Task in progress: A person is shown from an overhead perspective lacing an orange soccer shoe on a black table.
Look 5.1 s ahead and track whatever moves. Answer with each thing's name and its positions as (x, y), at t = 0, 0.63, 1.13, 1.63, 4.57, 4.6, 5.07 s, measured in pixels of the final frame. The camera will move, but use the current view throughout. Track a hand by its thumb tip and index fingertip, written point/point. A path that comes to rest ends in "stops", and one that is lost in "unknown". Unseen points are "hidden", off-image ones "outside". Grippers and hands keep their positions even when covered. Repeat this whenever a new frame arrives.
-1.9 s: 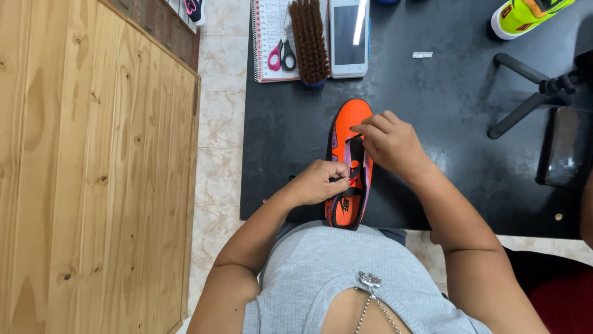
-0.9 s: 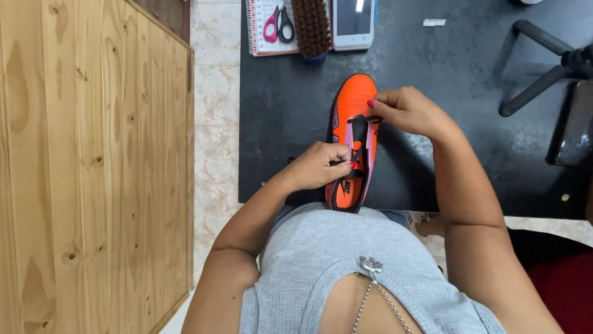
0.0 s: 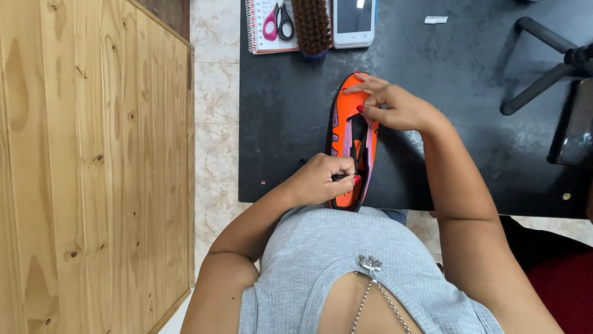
black shoelace: (357, 150) (355, 157) (354, 159) (352, 164) (394, 121) (393, 120) (398, 116)
left hand: (353, 182)/(344, 185) (352, 194)/(343, 196) (345, 194)/(339, 197) (342, 200)/(338, 201) (360, 114)/(361, 120) (360, 113)/(362, 120) (382, 116)/(379, 118)
right hand: (363, 112)/(370, 126) (363, 100)/(356, 118) (360, 123)/(354, 116) (354, 122)/(349, 113) unknown

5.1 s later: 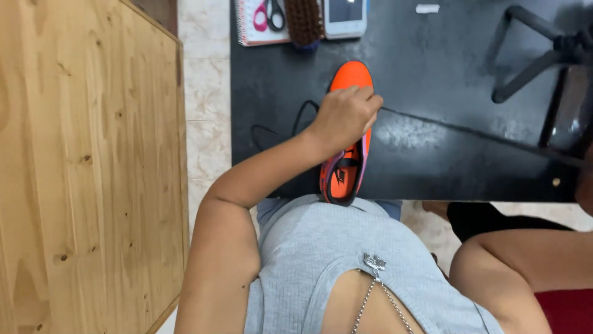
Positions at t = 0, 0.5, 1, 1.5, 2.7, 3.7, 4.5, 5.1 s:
black shoelace: (389, 110) (367, 128) (362, 120) (363, 122) (358, 121) (355, 120) (358, 119) (352, 120)
left hand: (372, 110)/(370, 112) (347, 112)/(350, 112) (346, 132)/(349, 130) (348, 134)/(350, 130) (351, 134)/(352, 133) (351, 133)/(352, 131) (350, 133)/(350, 131) (349, 133)/(344, 132)

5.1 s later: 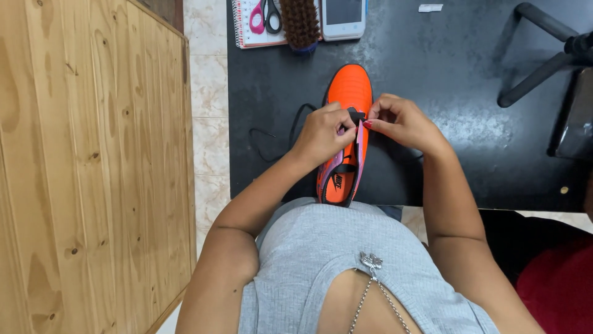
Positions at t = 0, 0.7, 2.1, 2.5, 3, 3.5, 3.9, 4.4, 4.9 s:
black shoelace: (358, 116) (351, 121) (322, 133) (337, 127) (347, 124) (346, 122) (332, 133) (324, 138) (322, 140)
left hand: (355, 130)/(350, 129) (342, 138)/(342, 137) (198, 147)/(198, 152) (237, 188)/(240, 190) (330, 112)/(344, 102) (328, 113)/(325, 114) (303, 142)/(298, 144) (252, 164)/(243, 178) (238, 170)/(231, 185)
right hand: (367, 124)/(369, 120) (372, 124)/(372, 127) (358, 143)/(373, 124) stops

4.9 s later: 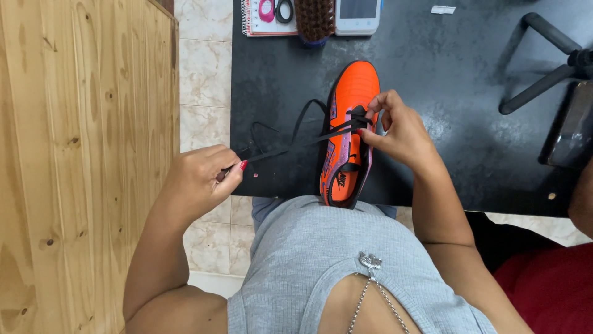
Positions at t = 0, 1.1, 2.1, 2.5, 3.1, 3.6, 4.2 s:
black shoelace: (330, 134) (366, 119) (353, 121) (358, 116) (360, 111) (350, 111) (328, 111)
left hand: (242, 161)/(233, 177) (337, 133)/(330, 132) (291, 171)/(294, 159) (342, 128)/(338, 117) (348, 120)/(344, 131) (282, 107)/(282, 131) outside
right hand: (362, 137)/(372, 111) (500, 167)/(502, 167) (366, 131)/(370, 117) (363, 130)/(367, 120) (365, 129)/(362, 122) (367, 128)/(362, 121) (372, 124)/(363, 118)

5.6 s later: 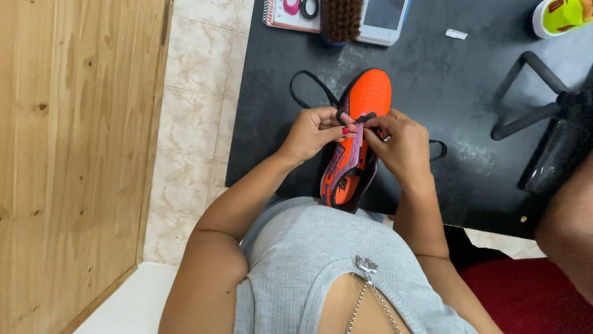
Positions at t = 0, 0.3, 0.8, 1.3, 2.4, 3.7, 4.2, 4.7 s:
black shoelace: (359, 119) (360, 118) (362, 117) (363, 116) (363, 118) (368, 130) stops
left hand: (351, 131)/(354, 120) (354, 122)/(354, 110) (355, 119)/(362, 111) (358, 121)/(364, 111) (362, 150)/(362, 128) (341, 127)/(339, 125) (322, 107)/(326, 101) (334, 130)/(332, 129)
right hand: (364, 132)/(366, 127) (362, 131)/(363, 125) (360, 132)/(360, 124) (360, 131)/(361, 123) (365, 133)/(369, 128) (394, 143)/(393, 132) (386, 141)/(384, 133) (378, 138)/(380, 135)

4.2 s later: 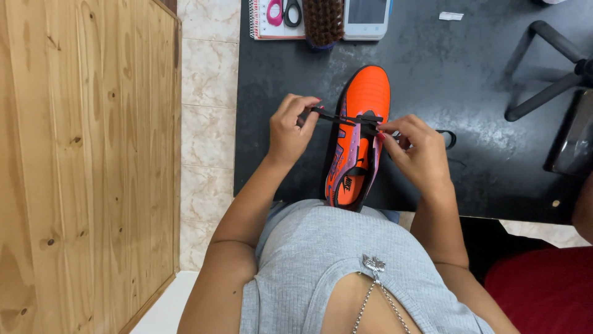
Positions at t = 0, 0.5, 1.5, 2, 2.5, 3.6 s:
black shoelace: (361, 122) (362, 123) (364, 120) (366, 119) (390, 148) (410, 150)
left hand: (315, 110)/(318, 104) (329, 131)/(327, 130) (344, 125)/(342, 125) (364, 151)/(351, 111) (362, 153)/(359, 107) (357, 153)/(354, 114)
right hand: (383, 136)/(381, 128) (375, 134)/(377, 130) (367, 134)/(372, 134) (371, 138)/(380, 139) (417, 174)/(423, 174) (480, 177)/(488, 181)

